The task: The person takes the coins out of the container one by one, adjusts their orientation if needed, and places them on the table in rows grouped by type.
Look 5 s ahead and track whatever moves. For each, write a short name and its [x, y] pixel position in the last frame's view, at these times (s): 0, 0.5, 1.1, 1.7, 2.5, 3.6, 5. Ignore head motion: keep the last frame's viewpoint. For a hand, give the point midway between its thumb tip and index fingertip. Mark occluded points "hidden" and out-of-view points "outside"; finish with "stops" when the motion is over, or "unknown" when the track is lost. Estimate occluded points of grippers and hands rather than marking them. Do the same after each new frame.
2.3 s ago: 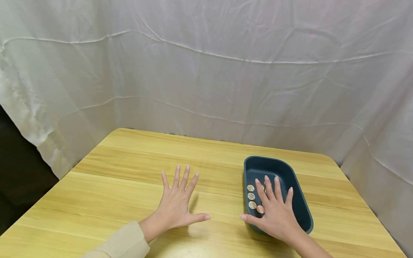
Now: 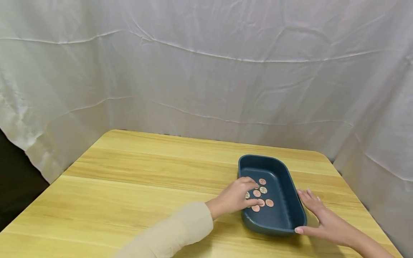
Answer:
copper coin: [256, 209] [256, 209] [256, 209] [259, 207] [257, 188] [225, 185] hidden

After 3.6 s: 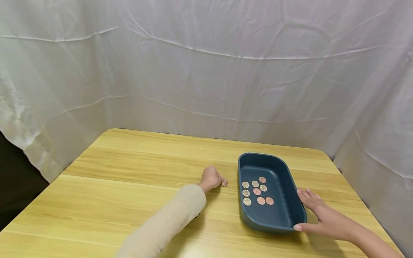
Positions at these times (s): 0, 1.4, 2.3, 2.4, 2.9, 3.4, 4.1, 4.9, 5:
gold coin: [247, 201] [247, 201] [247, 201] [247, 201] hidden hidden [254, 202] [254, 190] [251, 190]
left hand: [221, 182] [242, 173] [263, 195] [261, 198] [257, 198] [259, 195] [260, 194] [253, 186] [250, 186]

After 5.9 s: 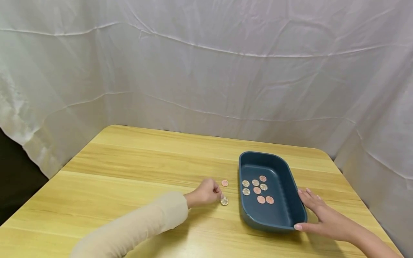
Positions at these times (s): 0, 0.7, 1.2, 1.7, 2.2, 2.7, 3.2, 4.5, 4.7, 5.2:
gold coin: [246, 191] [246, 191] [246, 191] [246, 191] [246, 191] hidden hidden [256, 189] [252, 188] [226, 184]
left hand: [222, 199] [223, 199] [230, 187] [253, 181] [262, 183] [259, 185] [262, 185] [256, 186] [252, 186] [226, 184]

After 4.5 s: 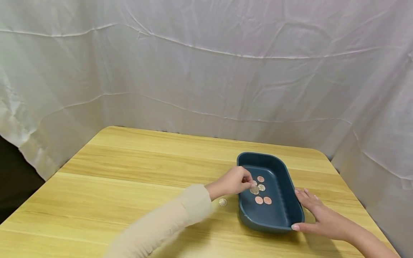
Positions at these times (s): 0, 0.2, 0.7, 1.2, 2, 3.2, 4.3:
gold coin: [254, 189] [250, 188] [223, 185] [211, 199] [208, 200] hidden hidden
left hand: [254, 187] [249, 186] [224, 185] [208, 197] [204, 198] [231, 185] [265, 194]

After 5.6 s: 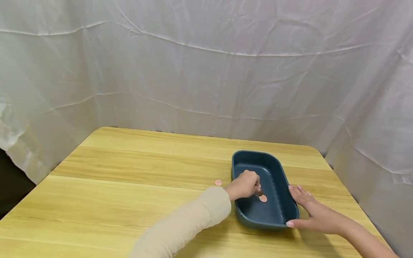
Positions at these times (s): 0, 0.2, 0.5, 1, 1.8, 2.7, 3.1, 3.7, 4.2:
copper coin: [258, 193] [259, 191] [257, 188] [240, 179] [209, 179] [204, 183] stops
left hand: [259, 189] [261, 189] [254, 186] [239, 177] [207, 179] [203, 180] [203, 176] [228, 174] [257, 185]

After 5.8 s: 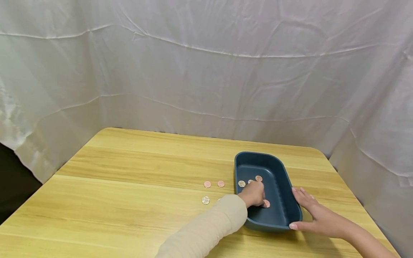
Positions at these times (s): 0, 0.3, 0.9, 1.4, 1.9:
copper coin: [266, 204] [266, 203] [265, 203] [267, 202] [258, 189]
left hand: [265, 204] [267, 201] [264, 202] [265, 198] [257, 187]

